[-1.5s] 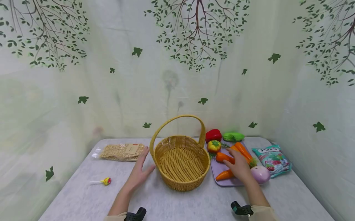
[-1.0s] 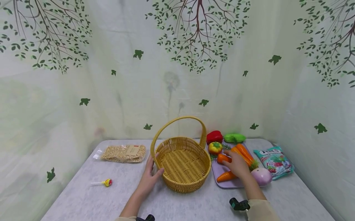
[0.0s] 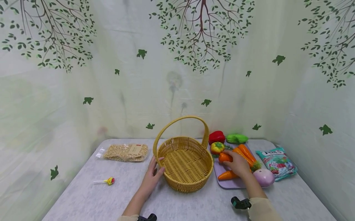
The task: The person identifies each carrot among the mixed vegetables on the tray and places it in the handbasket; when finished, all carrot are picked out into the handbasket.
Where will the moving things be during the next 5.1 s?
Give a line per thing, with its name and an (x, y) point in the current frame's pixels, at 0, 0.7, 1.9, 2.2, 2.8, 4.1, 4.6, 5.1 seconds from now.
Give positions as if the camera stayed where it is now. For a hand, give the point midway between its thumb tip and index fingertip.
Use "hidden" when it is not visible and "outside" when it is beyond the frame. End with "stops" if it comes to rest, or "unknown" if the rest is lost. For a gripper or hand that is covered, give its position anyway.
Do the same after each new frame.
dark orange carrot: (228, 159) (230, 152) (203, 148) (190, 156) (182, 163) (175, 169) stops
right hand: (218, 156) (220, 147) (194, 140) (182, 146) (173, 152) (168, 166) (168, 160) (173, 150)

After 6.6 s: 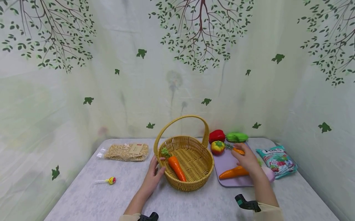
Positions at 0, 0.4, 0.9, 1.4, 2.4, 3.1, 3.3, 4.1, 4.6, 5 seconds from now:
light orange carrot: (236, 173) (236, 173) (235, 172) (231, 170) (230, 169) (233, 169) (232, 165) (230, 152) (215, 150) (200, 157)
right hand: (227, 147) (234, 151) (233, 156) (229, 155) (227, 157) (229, 149) (228, 147) (227, 139) (212, 137) (193, 142)

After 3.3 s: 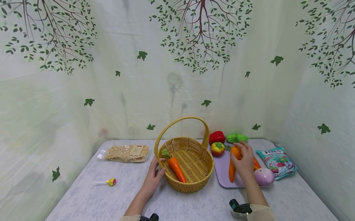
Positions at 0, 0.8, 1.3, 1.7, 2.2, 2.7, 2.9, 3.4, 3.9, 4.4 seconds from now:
light orange carrot: (232, 166) (230, 153) (215, 152) (201, 158) (189, 162) (186, 167) stops
right hand: (228, 148) (227, 140) (212, 138) (193, 144) (180, 149) (176, 157) (176, 161) (176, 162) (177, 158) (180, 150)

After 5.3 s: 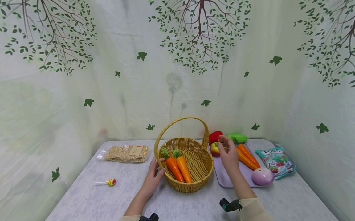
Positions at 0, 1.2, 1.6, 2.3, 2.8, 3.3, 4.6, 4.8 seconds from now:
orange carrot: (245, 159) (238, 152) (238, 153) (238, 154) (240, 150) (239, 151) (222, 147) (220, 147)
right hand: (214, 140) (230, 147) (228, 149) (229, 150) (232, 145) (232, 141) (222, 135) (220, 135)

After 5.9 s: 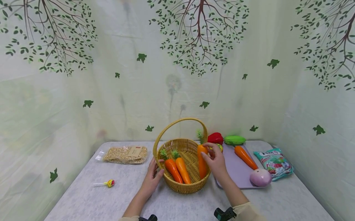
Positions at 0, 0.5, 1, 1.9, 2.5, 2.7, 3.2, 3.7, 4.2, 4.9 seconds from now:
orange carrot: (202, 161) (197, 164) (194, 165) (191, 167) stops
right hand: (197, 148) (189, 152) (185, 156) (186, 157) (191, 155) (192, 157) (207, 150) (225, 143) (230, 144) (233, 148)

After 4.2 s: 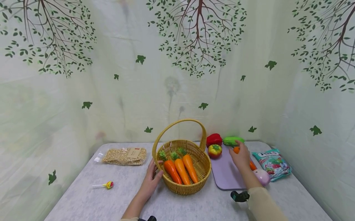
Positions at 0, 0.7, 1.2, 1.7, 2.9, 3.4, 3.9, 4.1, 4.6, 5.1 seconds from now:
dark orange carrot: (244, 157) (243, 157) (238, 155) (234, 158) (231, 156) (223, 147) (204, 153) (203, 156) (199, 162) (199, 164)
right hand: (229, 145) (232, 149) (230, 151) (228, 155) (228, 148) (221, 140) (201, 146) (198, 148) (191, 154) (193, 154)

